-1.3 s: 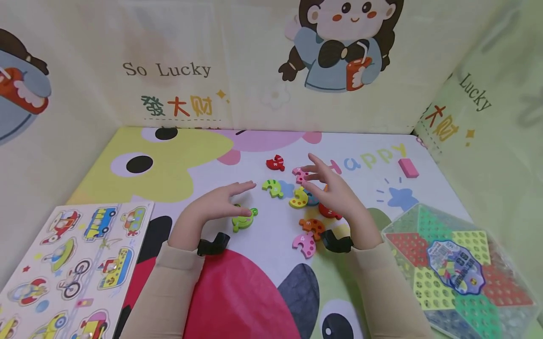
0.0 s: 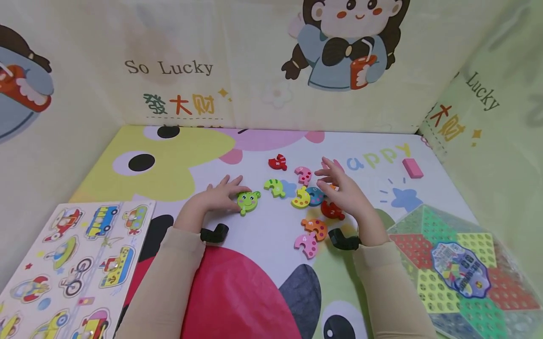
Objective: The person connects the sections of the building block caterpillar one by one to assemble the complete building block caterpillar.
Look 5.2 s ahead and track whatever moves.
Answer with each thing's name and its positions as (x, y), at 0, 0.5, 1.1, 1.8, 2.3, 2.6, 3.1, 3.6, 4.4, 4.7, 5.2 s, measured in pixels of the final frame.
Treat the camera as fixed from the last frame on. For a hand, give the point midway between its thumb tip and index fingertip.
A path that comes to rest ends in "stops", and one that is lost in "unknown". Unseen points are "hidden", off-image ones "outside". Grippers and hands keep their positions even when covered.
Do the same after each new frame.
green caterpillar head block: (248, 202) (247, 183) (247, 177) stops
red caterpillar body block: (332, 210) (332, 210) (332, 210) (332, 210) (331, 209) (330, 210) (328, 210) (289, 192) (250, 199) (247, 197) (247, 192)
left hand: (244, 202) (243, 182) (238, 174) (242, 177) stops
right hand: (319, 170) (326, 170) (333, 172) (333, 211) (332, 213) (332, 212) (329, 214) (290, 197) (251, 200) (248, 198) (250, 192)

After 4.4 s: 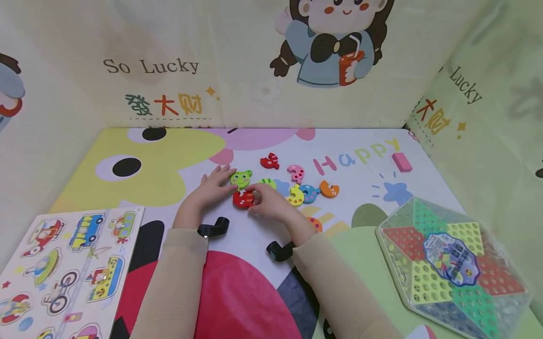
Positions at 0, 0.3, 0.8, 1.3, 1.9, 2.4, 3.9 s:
right hand: (244, 201) (241, 199) (243, 193) (242, 193) (243, 195) (246, 187) (310, 227)

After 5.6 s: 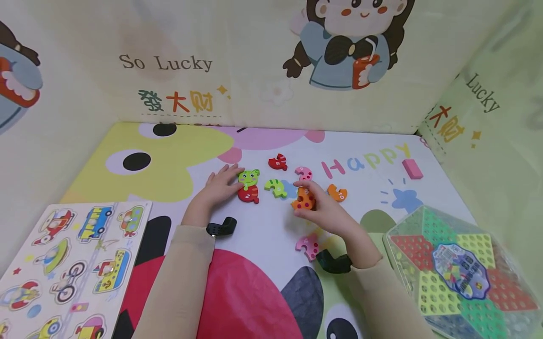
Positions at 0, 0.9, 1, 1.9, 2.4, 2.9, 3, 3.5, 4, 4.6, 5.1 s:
orange block with red dots: (304, 200) (262, 199) (260, 200) stops
right hand: (293, 200) (258, 199) (257, 199) (255, 201) (256, 199) (257, 200) (257, 200) (257, 200) (259, 202) (320, 177) (320, 185)

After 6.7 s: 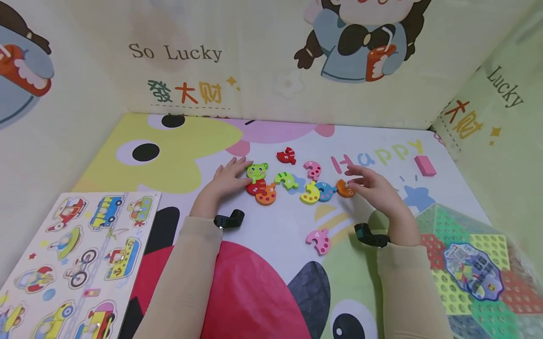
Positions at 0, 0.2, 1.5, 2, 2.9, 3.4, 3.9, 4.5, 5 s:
pink dotted caterpillar block: (319, 240) (319, 240) (318, 243) (317, 239) (300, 199) (282, 189) (282, 187) (277, 182) (277, 184)
right hand: (348, 177) (338, 181) (315, 247) (313, 246) (295, 200) (280, 189) (279, 187) (277, 182) (276, 184)

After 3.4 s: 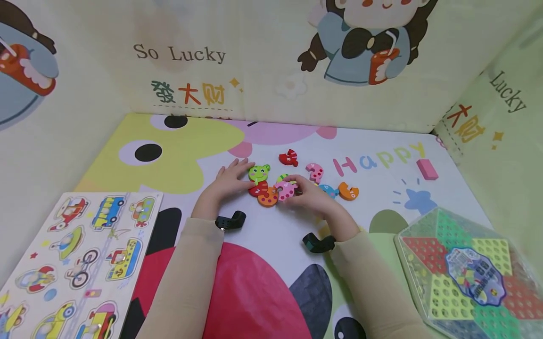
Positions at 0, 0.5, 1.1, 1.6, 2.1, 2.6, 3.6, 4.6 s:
green striped caterpillar block: (283, 179) (283, 179) (283, 179) (283, 179) (283, 179) (283, 179) (299, 169) (299, 175)
right hand: (283, 191) (282, 189) (279, 184) (278, 186) (279, 187) (316, 156) (299, 170) (298, 179)

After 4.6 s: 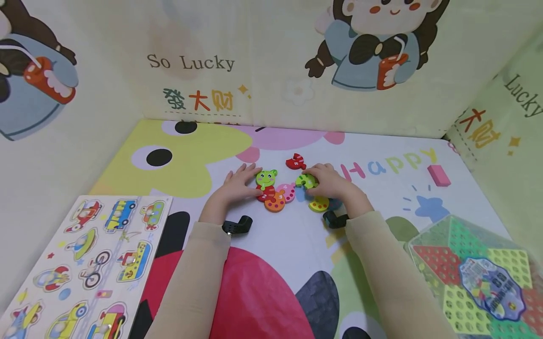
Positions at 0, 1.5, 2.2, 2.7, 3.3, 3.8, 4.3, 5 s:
green striped caterpillar block: (306, 181) (296, 182) stops
blue caterpillar block: (334, 202) (334, 202) (334, 202) (334, 202) (334, 202) (332, 199) (334, 193) (307, 185)
right hand: (305, 184) (290, 184) (293, 184) (300, 179) (334, 193) (331, 200) (332, 194) (305, 185)

